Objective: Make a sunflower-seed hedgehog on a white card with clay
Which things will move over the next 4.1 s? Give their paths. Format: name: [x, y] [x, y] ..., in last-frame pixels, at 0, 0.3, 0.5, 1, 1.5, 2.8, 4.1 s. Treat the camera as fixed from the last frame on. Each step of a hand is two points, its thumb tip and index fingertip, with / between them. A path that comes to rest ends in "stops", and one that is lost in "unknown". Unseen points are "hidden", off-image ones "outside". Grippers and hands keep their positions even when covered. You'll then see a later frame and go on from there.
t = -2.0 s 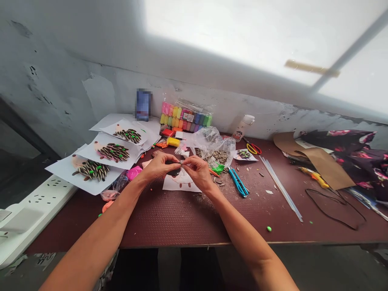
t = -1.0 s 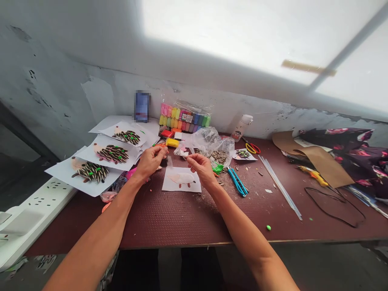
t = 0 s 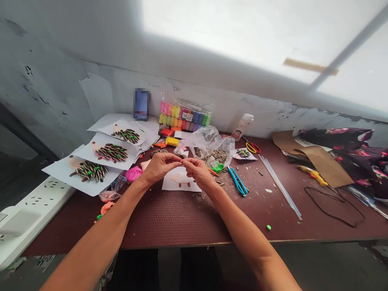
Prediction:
left hand: [184, 163]/[183, 163] [182, 161]/[181, 163] [184, 160]/[180, 165] [187, 161]/[182, 170] [184, 161]/[179, 164] [184, 162]/[182, 168] [178, 153]/[172, 158]

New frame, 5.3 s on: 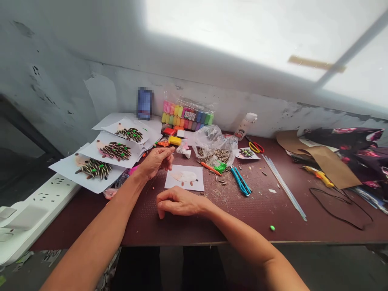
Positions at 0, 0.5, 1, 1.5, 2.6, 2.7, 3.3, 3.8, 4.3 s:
tiny ball of black clay: hidden hidden [183, 159] [194, 157] [183, 170] [182, 171] [184, 172] [181, 172] [180, 173]
left hand: [178, 148]/[168, 159] [180, 157]/[178, 156] [183, 156]/[175, 159] [185, 158]/[177, 161] [176, 162]/[177, 160] [175, 170]/[181, 162] [169, 180]/[181, 168] stops
right hand: [159, 209]/[163, 218] [161, 200]/[157, 202] [184, 157]/[184, 161] [193, 155]/[195, 155] [183, 170]/[181, 170] [183, 171]/[183, 172] [185, 173]/[183, 174] [183, 174]/[181, 174] [182, 175]/[179, 175]

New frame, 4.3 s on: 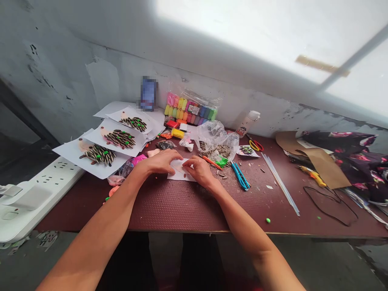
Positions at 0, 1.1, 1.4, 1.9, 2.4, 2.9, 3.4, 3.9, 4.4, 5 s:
small plastic bag of black clay: [166, 145] [166, 145] [166, 145] [166, 145] [166, 145] [171, 145] [170, 141] [192, 149] [186, 152] [176, 143]
left hand: [172, 171]/[182, 161] [171, 171]/[182, 162] [172, 171]/[181, 162] [171, 172]/[182, 163] [171, 171]/[182, 163] [169, 144]/[174, 143] [167, 146]/[173, 134] [190, 155]/[191, 139] [186, 150]/[186, 152] [176, 142]/[174, 141]
right hand: [184, 167]/[181, 167] [186, 166]/[181, 166] [190, 167]/[181, 166] [190, 167]/[179, 166] [188, 168]/[179, 168] [193, 162]/[186, 159] [193, 158]/[190, 161] [196, 150]/[195, 158] [191, 153]/[188, 156] [205, 147]/[201, 155]

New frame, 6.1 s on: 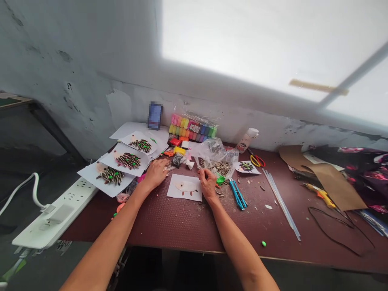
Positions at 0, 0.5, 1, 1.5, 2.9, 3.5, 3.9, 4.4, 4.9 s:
left hand: [165, 168]/[170, 162] [164, 169]/[167, 161] [164, 165]/[166, 166] [170, 154]/[171, 152] [179, 165]/[179, 166] [180, 168]/[179, 165] [178, 161]/[175, 166] [180, 166]/[179, 165] [180, 168]/[179, 167]
right hand: [201, 168]/[198, 175] [200, 169]/[199, 175] [200, 169]/[198, 176] [200, 170]/[198, 177] [186, 168]/[187, 172] [183, 169]/[189, 169] [182, 169]/[183, 170] [183, 169]/[180, 168] [181, 168]/[180, 167]

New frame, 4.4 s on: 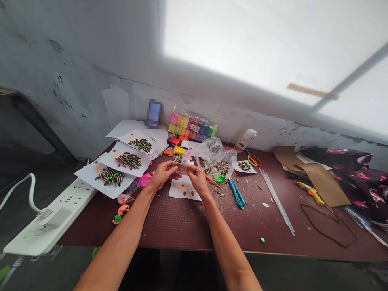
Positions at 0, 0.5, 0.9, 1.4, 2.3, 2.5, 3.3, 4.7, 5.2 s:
left hand: [182, 167]/[180, 165] [183, 169]/[180, 168] [182, 168]/[179, 169] [182, 166]/[177, 171] [182, 166]/[178, 170] [181, 164]/[180, 164] [170, 161]/[171, 155] [180, 162]/[177, 169] [182, 164]/[178, 173]
right hand: [184, 169]/[181, 168] [183, 169]/[181, 167] [179, 171]/[178, 169] [180, 169]/[177, 169] [181, 168]/[179, 171] [182, 167]/[181, 169] [190, 163]/[186, 163] [189, 167]/[187, 171] [185, 168]/[185, 171]

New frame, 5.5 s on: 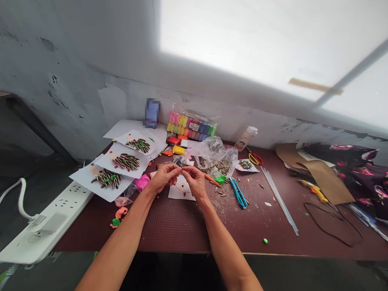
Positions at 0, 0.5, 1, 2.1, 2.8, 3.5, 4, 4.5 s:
left hand: [186, 169]/[179, 174] [186, 170]/[178, 176] [187, 171]/[179, 176] [171, 159]/[168, 160] [169, 162]/[173, 162] [178, 168]/[184, 168] [176, 168]/[184, 165] [178, 169]/[179, 172]
right hand: [181, 170]/[180, 170] [180, 172]/[180, 173] [182, 173]/[182, 176] [184, 168]/[185, 179] [184, 172]/[182, 171] [187, 167]/[188, 173] [186, 168]/[188, 171] [183, 170]/[182, 172]

